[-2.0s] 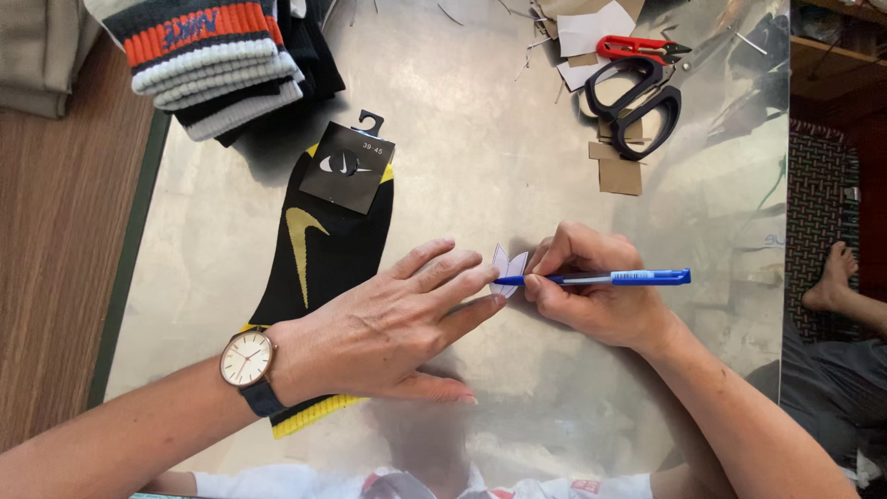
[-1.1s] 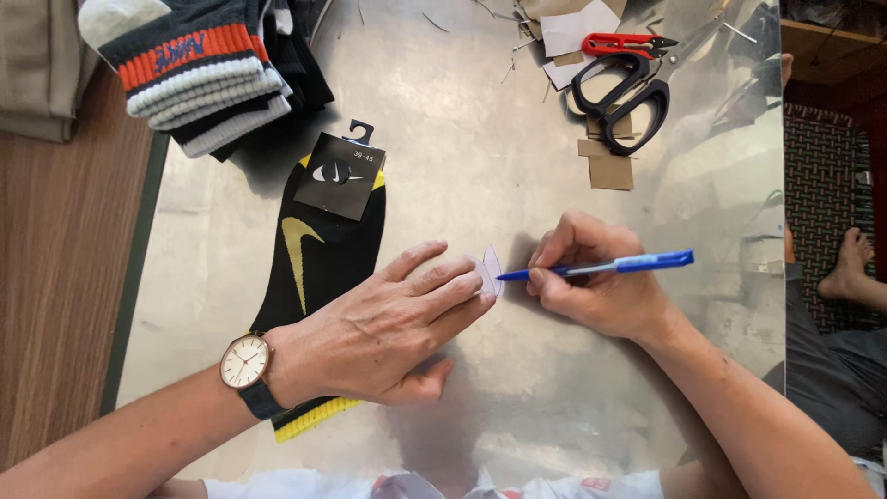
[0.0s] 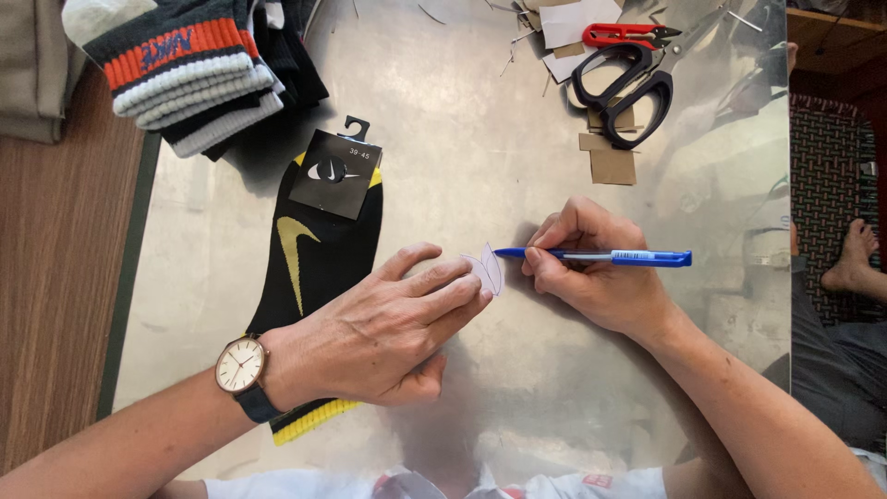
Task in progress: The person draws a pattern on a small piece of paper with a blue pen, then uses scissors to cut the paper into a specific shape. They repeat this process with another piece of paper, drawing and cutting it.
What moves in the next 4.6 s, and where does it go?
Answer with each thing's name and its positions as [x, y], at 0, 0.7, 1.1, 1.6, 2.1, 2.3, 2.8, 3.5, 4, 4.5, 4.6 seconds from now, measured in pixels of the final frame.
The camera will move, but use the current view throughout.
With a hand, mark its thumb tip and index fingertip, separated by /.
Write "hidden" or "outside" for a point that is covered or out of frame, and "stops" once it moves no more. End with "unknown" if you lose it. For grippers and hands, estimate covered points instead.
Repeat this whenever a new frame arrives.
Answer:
right hand: [530, 255]/[547, 253] [539, 274]/[555, 267] [535, 277]/[553, 273] [534, 262]/[549, 257] [530, 275]/[548, 268] [541, 278]/[557, 271] [533, 280]/[552, 274] [535, 271]/[550, 267] [529, 268]/[547, 262] stops

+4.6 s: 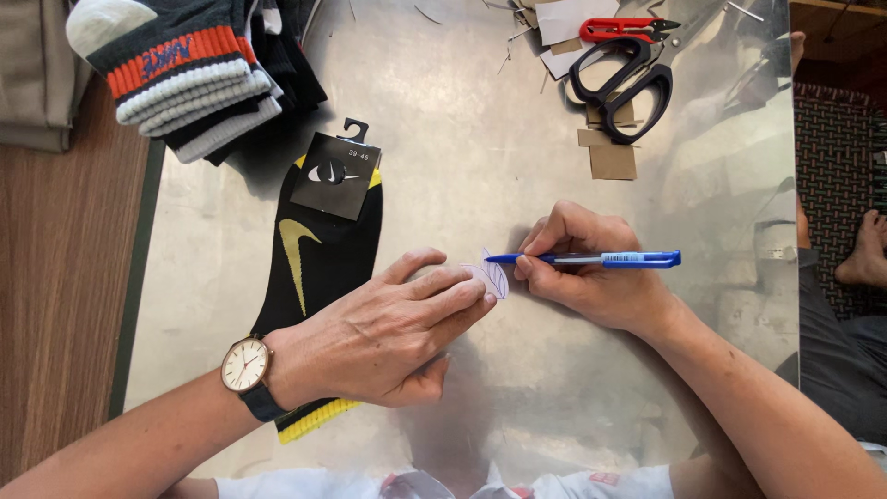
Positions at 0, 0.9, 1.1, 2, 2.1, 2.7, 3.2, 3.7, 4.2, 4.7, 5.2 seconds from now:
blue ballpoint pen: [583, 259] [608, 250] [599, 260] [596, 254] [594, 255] [599, 267] [592, 270] [591, 260] [605, 271] [592, 273] [589, 268]
left hand: [429, 362]/[487, 295] [441, 374]/[490, 302] [455, 379]/[486, 314] [453, 382]/[481, 316] stops
right hand: [525, 265]/[543, 259] [550, 262]/[561, 254] [540, 276]/[557, 269] [536, 268]/[552, 261] [536, 265]/[549, 258] [538, 282]/[557, 276] [532, 286]/[553, 280] [533, 271]/[547, 265] [542, 291]/[562, 285] [532, 290]/[551, 284] [530, 280]/[545, 275]

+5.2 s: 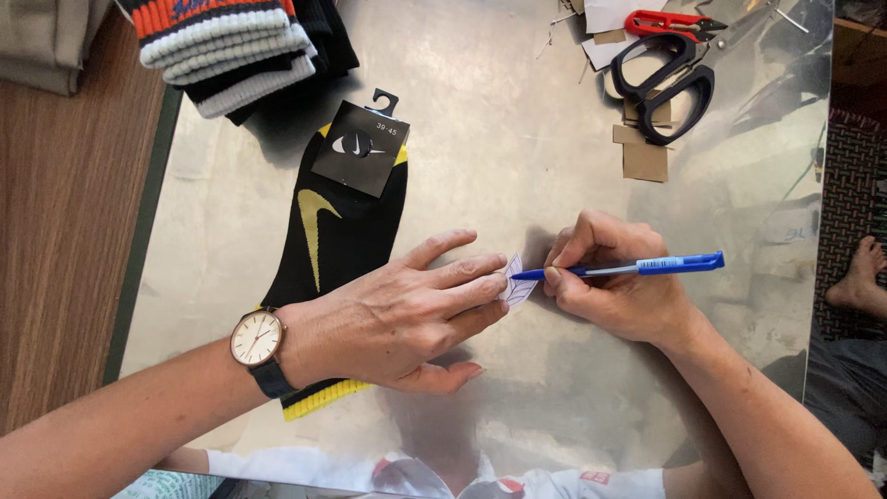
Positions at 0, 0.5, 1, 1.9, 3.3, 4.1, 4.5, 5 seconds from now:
blue ballpoint pen: [617, 269] [619, 276] [615, 278] [613, 278] [630, 270] [603, 289] stops
small leaf-shaped white paper cutout: [517, 283] [516, 282] [513, 281] [514, 282] [517, 281] [495, 280] stops
right hand: [553, 275]/[570, 272] [554, 286]/[574, 279] [552, 289]/[570, 282] [549, 284]/[567, 278] [567, 277]/[585, 274] [539, 299]/[560, 293] [539, 303]/[557, 296] [539, 292]/[557, 287]

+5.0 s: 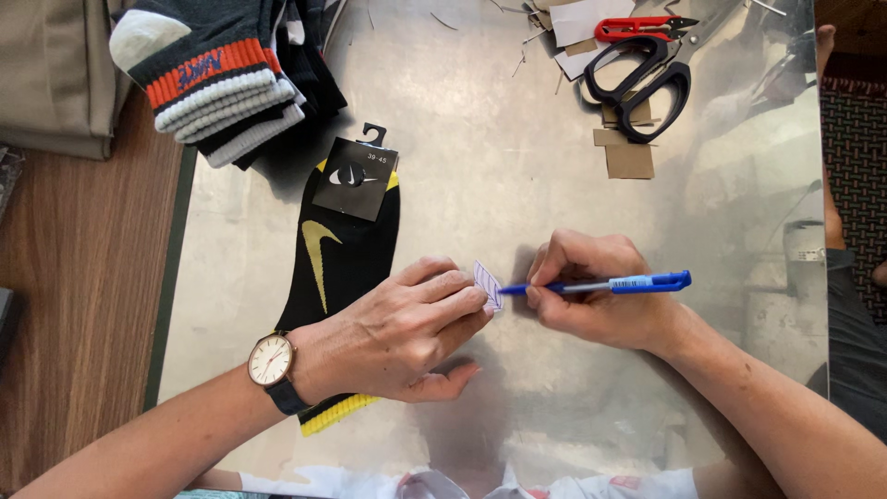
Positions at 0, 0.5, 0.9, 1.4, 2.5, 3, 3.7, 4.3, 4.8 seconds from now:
right hand: [534, 295]/[550, 289] [534, 302]/[551, 294] [532, 294]/[551, 285] [532, 291]/[550, 285] [530, 292]/[551, 284] [538, 277]/[557, 271] [533, 288]/[551, 280] [534, 283]/[556, 275] [538, 278]/[559, 269]

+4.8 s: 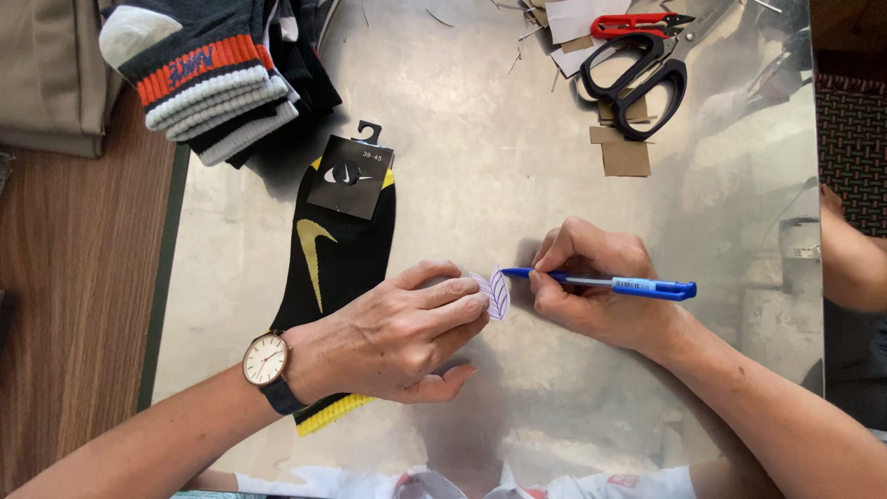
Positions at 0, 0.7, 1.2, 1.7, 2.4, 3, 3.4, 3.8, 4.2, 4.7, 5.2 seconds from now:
right hand: [536, 278]/[557, 270] [537, 289]/[555, 283] [536, 284]/[552, 275] [537, 282]/[553, 276] [529, 302]/[549, 294] [532, 293]/[549, 284] [531, 293]/[548, 284] [537, 296]/[551, 290] [532, 296]/[549, 289] [534, 286]/[551, 280] [529, 288]/[549, 280]

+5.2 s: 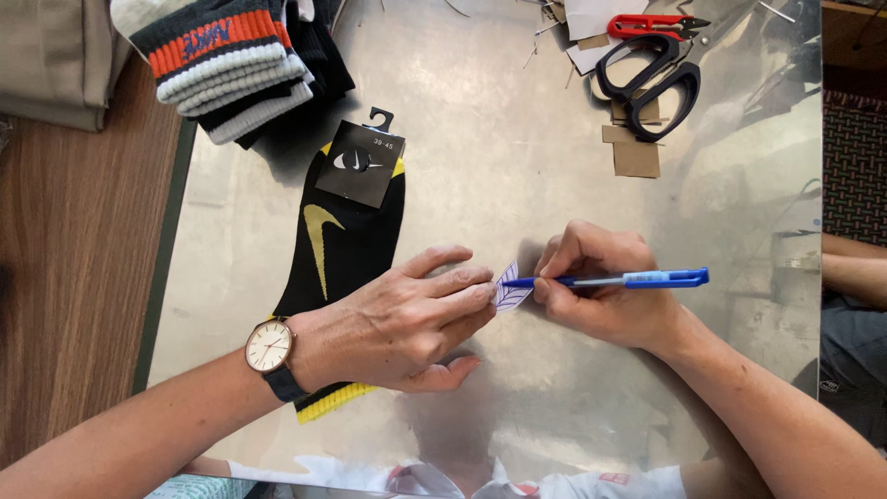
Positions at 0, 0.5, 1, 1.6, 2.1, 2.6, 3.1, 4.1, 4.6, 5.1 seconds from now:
blue ballpoint pen: [606, 281] [605, 287] [603, 284] [601, 289] [595, 296] [595, 298] [597, 295] [608, 285] [600, 293] [605, 283]
small leaf-shaped white paper cutout: [510, 287] [509, 287] [509, 287] [508, 287] [509, 286] [509, 287] [509, 288] [495, 281] stops
right hand: [540, 287]/[561, 279] [540, 298]/[557, 290] [540, 289]/[559, 284] [536, 296]/[556, 291] [534, 305]/[554, 298] [533, 305]/[552, 297] [534, 299]/[555, 292] [545, 298]/[560, 292] [539, 305]/[552, 297] [542, 286]/[560, 278]

